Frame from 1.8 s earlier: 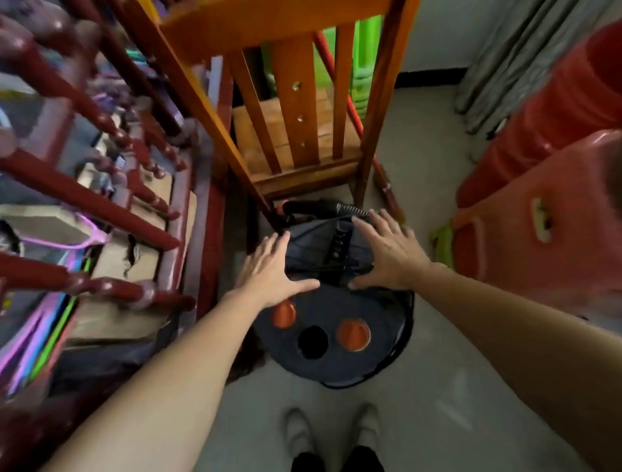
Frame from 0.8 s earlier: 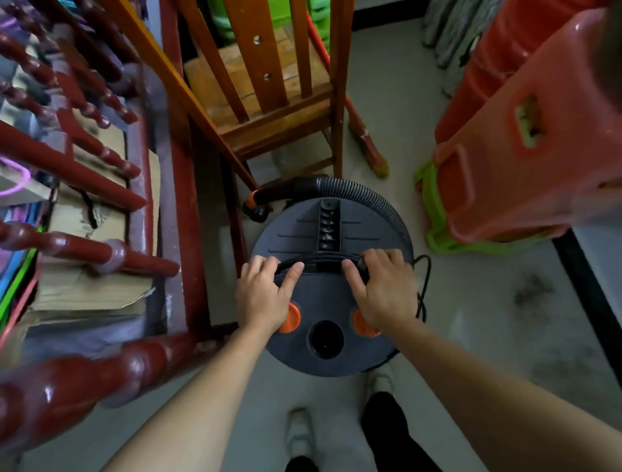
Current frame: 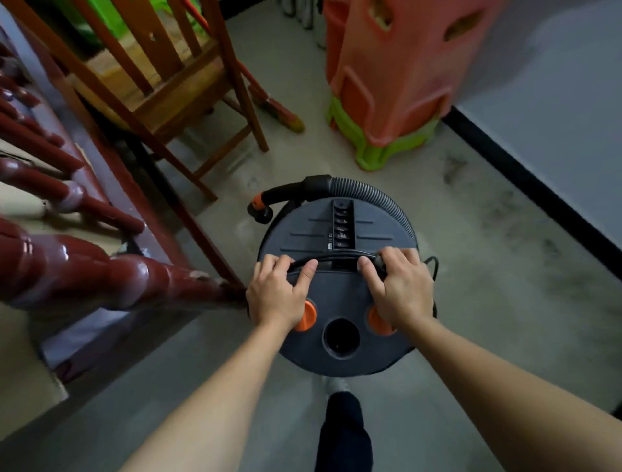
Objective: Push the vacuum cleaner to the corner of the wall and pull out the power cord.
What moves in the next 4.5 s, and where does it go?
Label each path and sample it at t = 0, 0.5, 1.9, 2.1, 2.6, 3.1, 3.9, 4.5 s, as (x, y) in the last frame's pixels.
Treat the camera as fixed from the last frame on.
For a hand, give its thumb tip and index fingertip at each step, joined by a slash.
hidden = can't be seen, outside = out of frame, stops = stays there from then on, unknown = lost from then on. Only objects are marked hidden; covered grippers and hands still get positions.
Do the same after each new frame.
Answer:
gray canister vacuum cleaner: (340, 287) (347, 355) outside outside outside stops
black power cord with plug: (338, 256) (368, 371) outside outside outside hidden hidden hidden
ribbed vacuum hose with black and orange nozzle: (340, 186) (406, 312) outside outside outside stops
left hand: (312, 261)/(293, 270) (332, 341)/(311, 336) outside outside outside outside unknown
right hand: (366, 259)/(381, 272) (388, 370)/(398, 378) outside outside outside outside unknown

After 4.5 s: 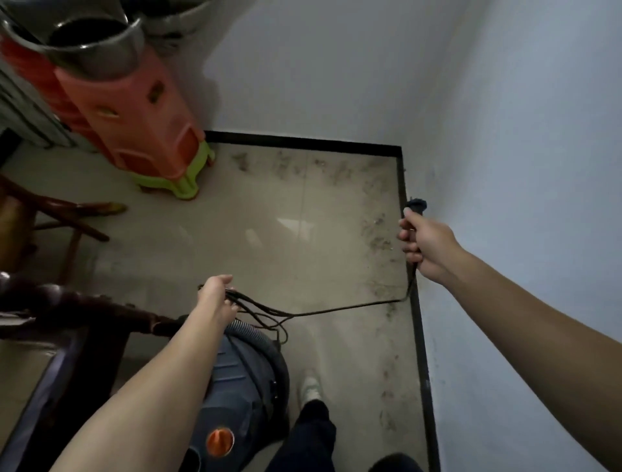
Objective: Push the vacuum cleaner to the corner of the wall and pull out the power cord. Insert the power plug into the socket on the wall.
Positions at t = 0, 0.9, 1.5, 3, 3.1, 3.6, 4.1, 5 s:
black power cord with plug: (316, 312) (337, 179) (370, 94) (367, 213) (369, 213) (370, 206) (368, 208) (310, 224)
left hand: (233, 282)/(235, 283) (337, 187)/(329, 190) (362, 71)/(374, 86) (356, 160)/(354, 162) (358, 163)/(356, 163) (359, 158)/(358, 157) (351, 159)/(347, 154) (296, 175)/(290, 173)
right hand: (404, 211)/(402, 227) (399, 31)/(408, 33) outside (418, 175)/(416, 178) (421, 177)/(419, 180) (423, 175)/(421, 176) (427, 175)/(426, 178) (333, 165)/(334, 170)

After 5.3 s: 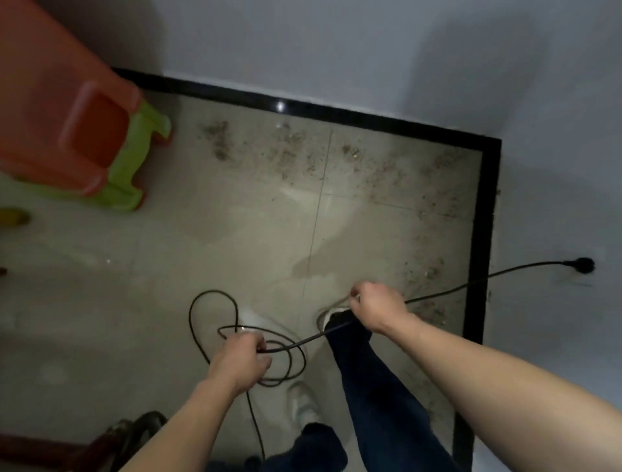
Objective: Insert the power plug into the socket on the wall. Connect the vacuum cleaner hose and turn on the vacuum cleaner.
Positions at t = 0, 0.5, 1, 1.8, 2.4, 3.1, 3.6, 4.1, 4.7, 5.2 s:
black power cord with plug: (311, 339) (309, 293) stops
ribbed vacuum hose with black and orange nozzle: (136, 436) (136, 436) (136, 436) outside outside outside outside outside outside outside
left hand: (269, 353)/(265, 348) outside/(201, 463) outside outside outside outside outside outside outside outside
right hand: (353, 296)/(354, 294) (299, 414)/(303, 402) outside outside outside outside outside outside outside outside

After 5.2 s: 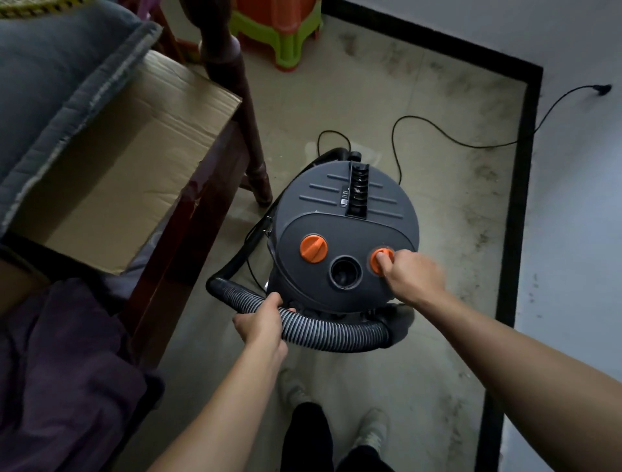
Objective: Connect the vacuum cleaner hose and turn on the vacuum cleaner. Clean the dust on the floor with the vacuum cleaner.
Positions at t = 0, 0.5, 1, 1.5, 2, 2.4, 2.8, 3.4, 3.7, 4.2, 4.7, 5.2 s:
ribbed vacuum hose with black and orange nozzle: (330, 336) (335, 333) (376, 290) (556, 131) outside outside outside outside (400, 12) (362, 71) (335, 78) (329, 78)
left hand: (279, 302)/(259, 305) (286, 304)/(265, 304) (318, 243)/(303, 247) (442, 56)/(431, 89) outside outside outside outside (368, 29)/(365, 26) (336, 92)/(337, 89) (313, 90)/(311, 79) (317, 93)/(315, 82)
right hand: (383, 249)/(399, 265) (387, 253)/(393, 271) (450, 275)/(443, 307) outside outside outside outside outside outside (367, 51)/(369, 52) (358, 55)/(358, 59) (344, 60)/(343, 65)

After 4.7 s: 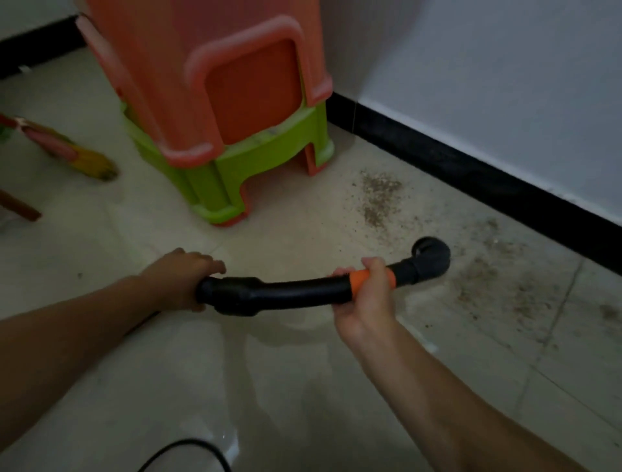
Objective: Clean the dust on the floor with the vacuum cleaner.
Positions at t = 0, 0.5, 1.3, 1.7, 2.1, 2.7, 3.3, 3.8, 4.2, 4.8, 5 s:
ribbed vacuum hose with black and orange nozzle: (272, 295) (247, 296) (259, 245) (251, 251) (212, 304) (244, 297) (288, 270) (276, 262) (306, 270) (297, 248) (296, 241)
left hand: (206, 304)/(224, 271) (185, 334)/(198, 301) (239, 294)/(225, 264) (220, 301)/(216, 269) (160, 318)/(164, 301) (181, 307)/(196, 295) (231, 308)/(246, 281) (231, 311)/(239, 284) (248, 299)/(269, 276) (258, 290)/(266, 265) (267, 286)/(269, 260)
right hand: (350, 260)/(352, 267) (310, 259)/(309, 267) (285, 190)/(285, 200) (282, 194)/(280, 203) (257, 273)/(253, 286) (298, 274)/(292, 290) (334, 230)/(334, 241) (315, 211)/(316, 221) (359, 237)/(359, 249) (333, 203)/(336, 209) (324, 188)/(325, 195)

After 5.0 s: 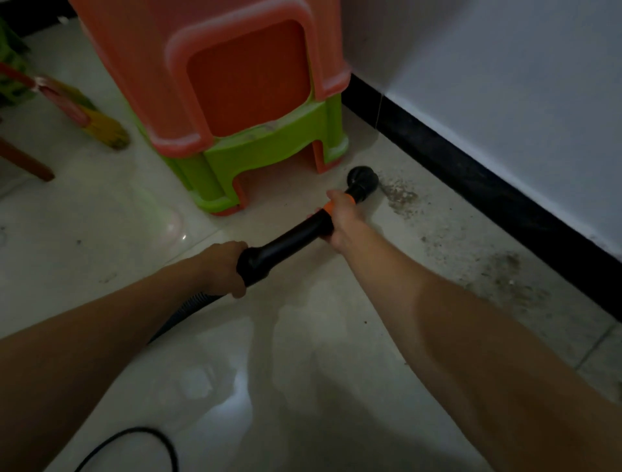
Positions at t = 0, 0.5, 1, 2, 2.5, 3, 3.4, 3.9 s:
ribbed vacuum hose with black and orange nozzle: (280, 249) (268, 252) (300, 234) (322, 235) (314, 230) (329, 215) (304, 190) (272, 230)
left hand: (239, 294)/(248, 266) (201, 270)/(215, 254) (245, 270)/(261, 242) (268, 266)/(286, 241) (258, 244)/(280, 221) (284, 242)/(301, 215) (274, 222)/(278, 203) (228, 266)/(242, 244)
right hand: (321, 194)/(322, 202) (323, 226)/(319, 242) (353, 195)/(352, 208) (375, 195)/(375, 205) (374, 205)/(372, 214) (383, 178)/(385, 186) (346, 142)/(344, 149) (319, 180)/(321, 188)

